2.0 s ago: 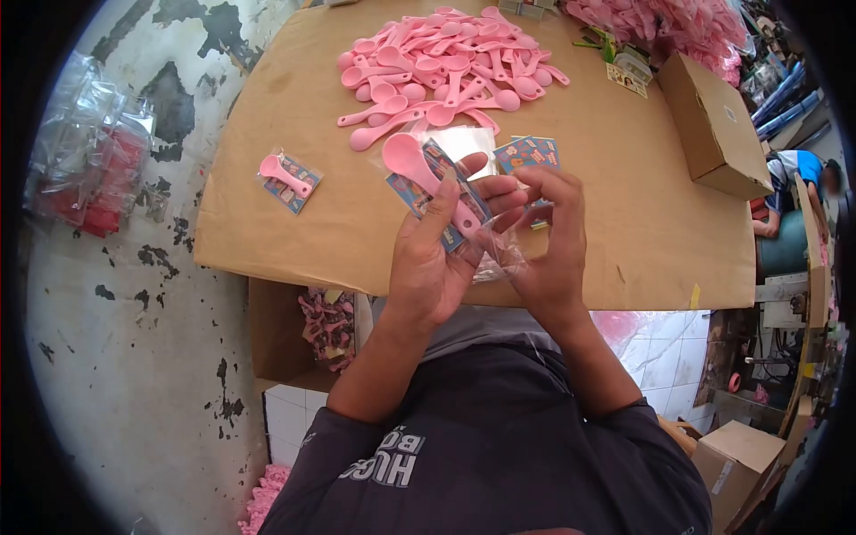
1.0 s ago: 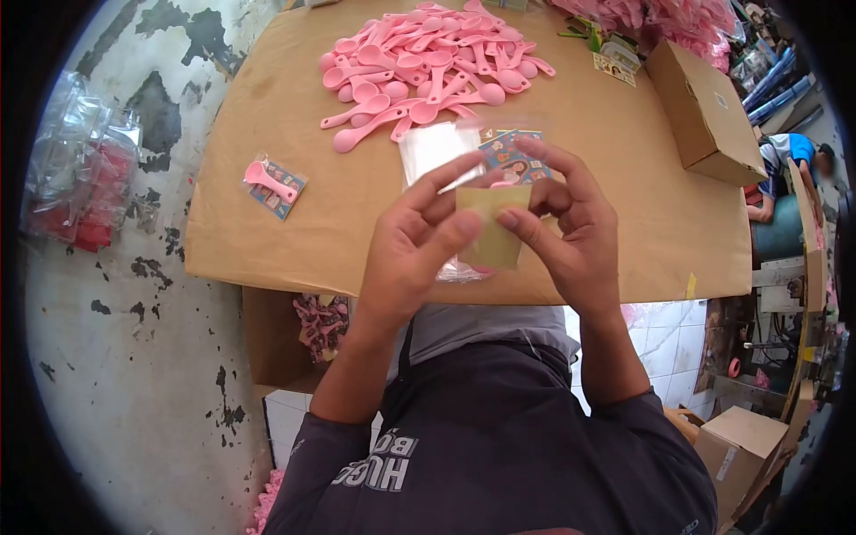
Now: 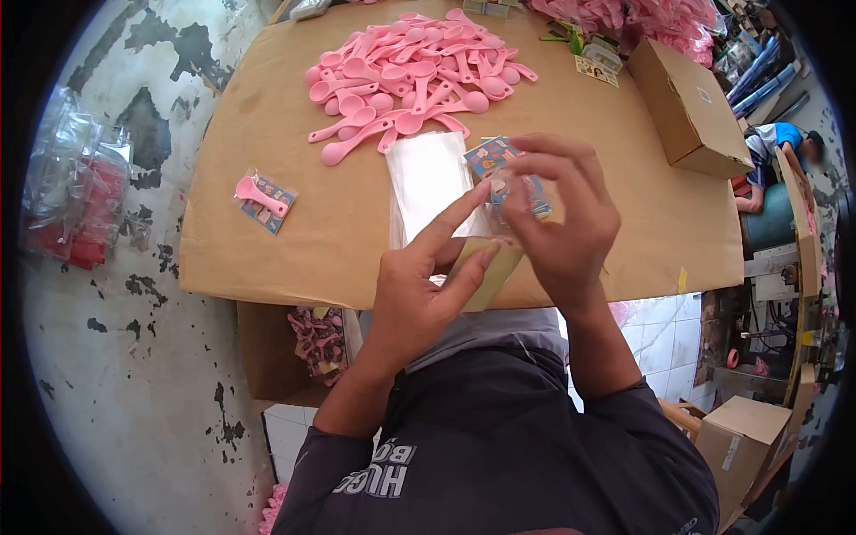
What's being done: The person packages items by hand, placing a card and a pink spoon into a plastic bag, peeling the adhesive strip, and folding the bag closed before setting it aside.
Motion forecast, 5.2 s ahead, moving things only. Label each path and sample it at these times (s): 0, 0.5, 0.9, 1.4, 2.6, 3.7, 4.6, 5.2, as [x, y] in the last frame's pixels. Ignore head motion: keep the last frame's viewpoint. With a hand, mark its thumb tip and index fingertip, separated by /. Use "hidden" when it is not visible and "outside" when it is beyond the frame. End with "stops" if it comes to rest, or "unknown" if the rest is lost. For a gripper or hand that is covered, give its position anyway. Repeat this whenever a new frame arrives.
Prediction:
clear packet with pink spoon and card: [484, 267] [460, 247] [469, 255] [476, 265] [301, 190] stops
stack of blue picture cards: [503, 171] [503, 171] [503, 171] [503, 171] [495, 169] [567, 193] stops
clear plastic bag: hidden hidden hidden hidden [442, 208] [442, 208] [447, 209] [381, 216]
left hand: [487, 251]/[475, 188] [441, 219]/[446, 194] [436, 224]/[444, 204] [427, 240]/[429, 223] [370, 224]/[395, 175] [385, 222]/[396, 182] [420, 213]/[431, 212] [412, 200]/[421, 184]
right hand: [528, 172]/[532, 155] [514, 207]/[505, 192] [502, 214]/[490, 209] [507, 235]/[500, 233] [484, 180]/[492, 132] [516, 189]/[542, 140] [480, 218]/[482, 206] [579, 195]/[606, 190]

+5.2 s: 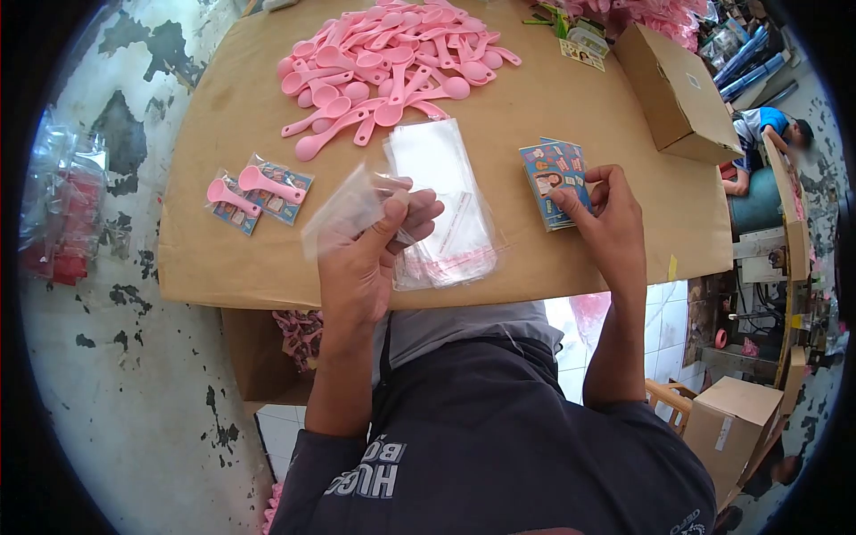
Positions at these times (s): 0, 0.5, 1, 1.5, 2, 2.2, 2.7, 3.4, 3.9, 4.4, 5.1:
clear plastic bag: [358, 214] [373, 208] [396, 211] [429, 206] [408, 226] [413, 234] [401, 234] [334, 235] [335, 240] [330, 242] [281, 240]
blue picture card: [555, 181] [592, 162] [457, 224] [436, 208] [396, 227] [395, 228] [383, 230] [313, 232] [314, 238] [314, 242] [261, 242]
left hand: [390, 196]/[400, 178] [387, 184]/[399, 163] [399, 188]/[406, 164] [437, 198]/[443, 177] [395, 189]/[366, 125] [387, 185]/[371, 121] [369, 191]/[395, 147] [277, 197]/[308, 149] [266, 205]/[303, 160] [282, 208]/[308, 165] [226, 222]/[243, 185]
right hand: [567, 184]/[594, 178] [609, 169]/[610, 168] [497, 213]/[486, 211] [484, 217]/[488, 191] [440, 227]/[441, 222] [435, 227]/[453, 226] [417, 234]/[457, 214] [419, 238]/[407, 214] [486, 158]/[468, 133] [421, 83]/[430, 67] [476, 117]/[479, 111]

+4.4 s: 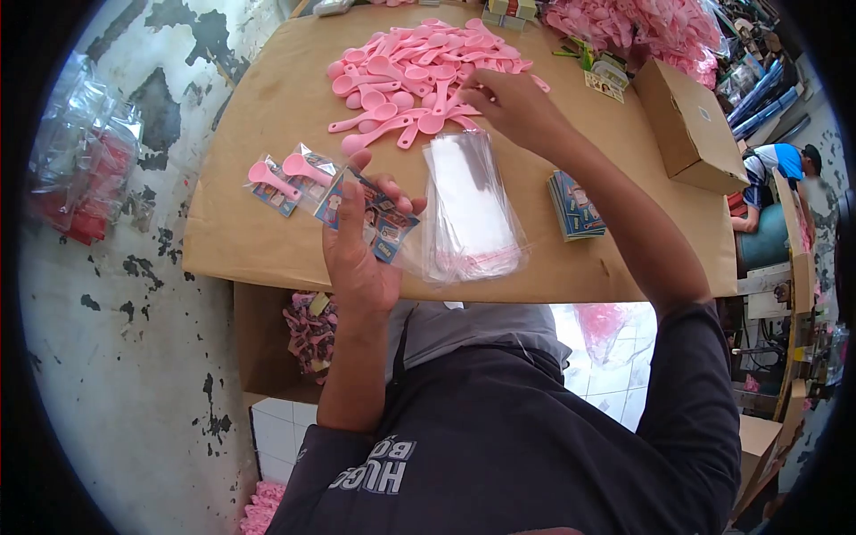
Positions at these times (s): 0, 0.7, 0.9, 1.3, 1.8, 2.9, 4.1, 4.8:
clear plastic bag: [377, 221] [324, 218] [335, 207] [390, 217] [454, 221] [477, 216] [479, 231] [501, 243]
blue picture card: [366, 215] [312, 214] [322, 203] [377, 206] [448, 212] [477, 228] [479, 234] [501, 245]
pink plastic spoon: hidden [505, 111] [462, 240] [417, 229] [445, 200] [479, 196] [484, 205] [501, 213]
left hand: [341, 181]/[365, 151] [277, 192]/[297, 163] [275, 186]/[297, 154] [335, 179]/[366, 146] [424, 169]/[451, 150] [484, 204]/[479, 169] [485, 211]/[483, 186] [454, 220]/[466, 215]
right hand: [464, 98]/[472, 86] [512, 130]/[514, 126] [490, 250]/[483, 238] [471, 252]/[459, 222] [502, 250]/[516, 226] [517, 204]/[538, 150] [587, 196]/[579, 191] [531, 213]/[520, 212]

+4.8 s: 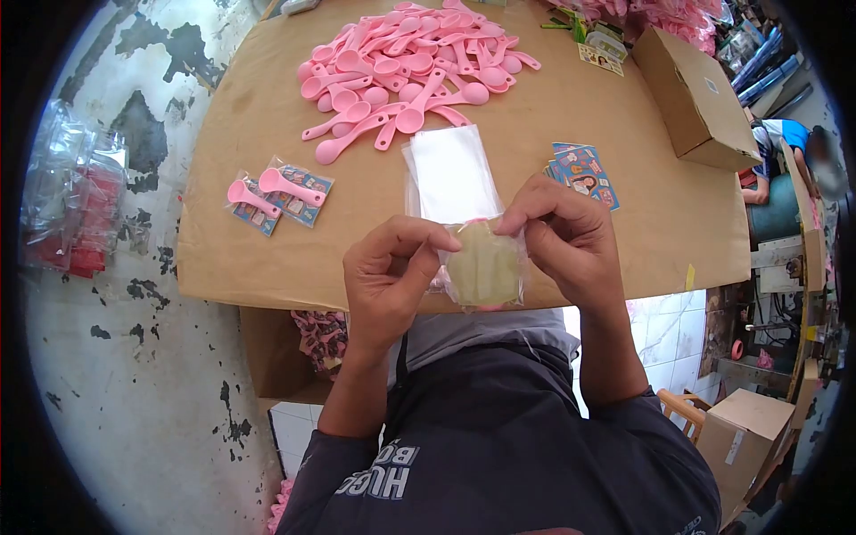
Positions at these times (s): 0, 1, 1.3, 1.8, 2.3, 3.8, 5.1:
clear plastic bag: [484, 263] [290, 191] [274, 187] stops
blue picture card: [484, 266] [292, 194] [275, 188] [271, 194] stops
pink plastic spoon: [481, 230] [287, 187] [270, 182] stops
clear plastic bag: [452, 181] [452, 181] [446, 210] [423, 206] [385, 189] [451, 215] [325, 227]
blue picture card: hidden [583, 183] [583, 183] [583, 183] [585, 185] [457, 209] [323, 219]
left hand: [432, 237]/[445, 230] [301, 213]/[289, 175] [294, 203]/[284, 180] [431, 207]/[454, 216] [410, 204]/[413, 189] [459, 211]/[458, 184] [297, 191]/[314, 165]
right hand: [520, 222]/[506, 224] [472, 234]/[478, 215] [478, 224]/[485, 216] [458, 248]/[457, 231] [595, 184]/[612, 187] [492, 214]/[493, 200] [496, 178]/[485, 159]

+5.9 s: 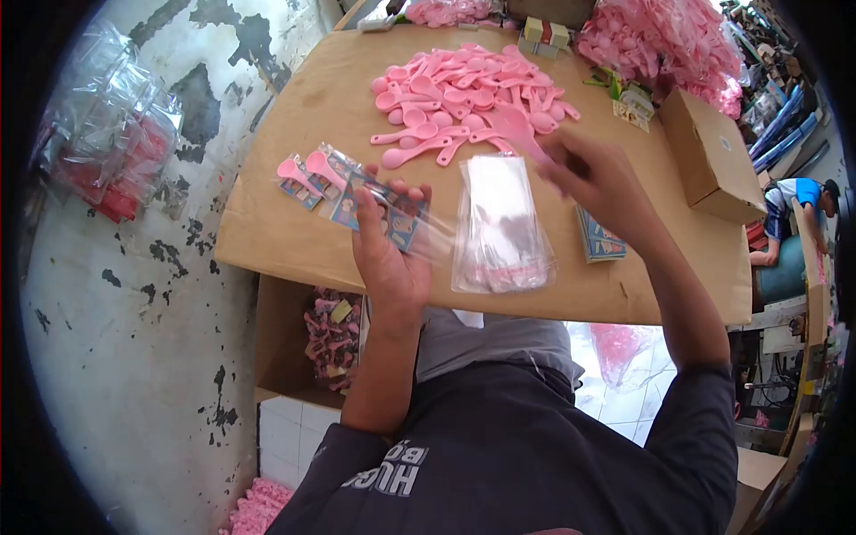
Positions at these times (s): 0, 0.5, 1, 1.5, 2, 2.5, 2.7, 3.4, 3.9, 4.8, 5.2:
clear plastic bag: [392, 217] [482, 223] [524, 232] [509, 238] [473, 246] [508, 238] [496, 248] [527, 252] [502, 249] [525, 270] [519, 263]
blue picture card: [380, 210] [471, 211] [513, 221] [498, 229] [464, 233] [513, 261] [498, 269] [526, 265] [504, 255] [526, 277] [519, 267]
pink plastic spoon: [527, 140] [516, 259] [527, 229] [502, 224] [463, 228] [514, 216] [495, 226] [540, 243] [498, 222] [520, 237] [517, 235]
left hand: [357, 189]/[376, 162] [460, 187]/[476, 157] [506, 189]/[526, 171] [503, 206]/[519, 185] [457, 198]/[492, 180] [468, 214]/[482, 177] [494, 223]/[497, 193] [542, 244]/[531, 182] [497, 215]/[501, 197] [487, 242]/[493, 234] [484, 239]/[488, 233]
right hand: [543, 167]/[545, 158] [561, 289]/[550, 270] [568, 269]/[573, 253] [541, 262]/[561, 231] [551, 255]/[534, 235] [523, 247]/[532, 182] [511, 247]/[526, 182] [570, 182]/[570, 166] [578, 214]/[569, 205] [558, 231]/[544, 230] [550, 237]/[543, 233]

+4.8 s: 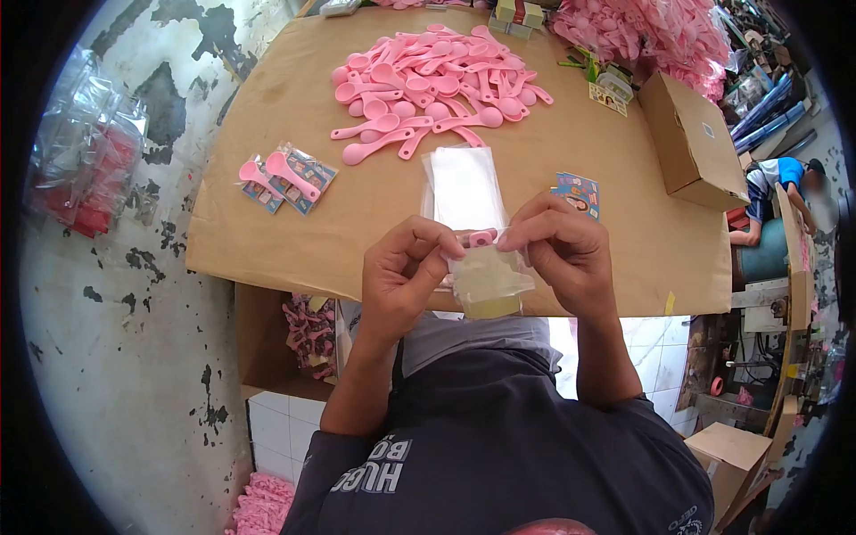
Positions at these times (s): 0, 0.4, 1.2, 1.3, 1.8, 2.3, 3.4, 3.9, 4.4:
clear plastic bag: [488, 276] [482, 269] [316, 169] [325, 168] stops
blue picture card: [490, 284] [482, 273] [317, 174] [326, 172] stops
pink plastic spoon: [483, 242] [480, 240] [313, 165] [323, 165] stops
clear plastic bag: hidden [462, 185] [462, 185] [458, 216] [473, 210] [460, 219] [422, 208] [435, 212] [451, 215]
blue picture card: hidden hidden [577, 209] [577, 209] [577, 209] [577, 209] [616, 197] [487, 228] [483, 237]
left hand: [447, 250]/[454, 242] [444, 246]/[448, 240] [291, 214]/[300, 173] [310, 218]/[317, 179] [462, 209]/[466, 217] [434, 212]/[430, 213] [413, 202]/[418, 179] [434, 209]/[437, 180] [450, 208]/[449, 180]
right hand: [523, 237]/[506, 238] [514, 243]/[506, 241] [486, 244]/[489, 227] [488, 241]/[493, 228] [500, 237]/[500, 224] [474, 262]/[477, 238] [611, 199]/[608, 197] [495, 237]/[490, 234] [506, 234]/[504, 225]

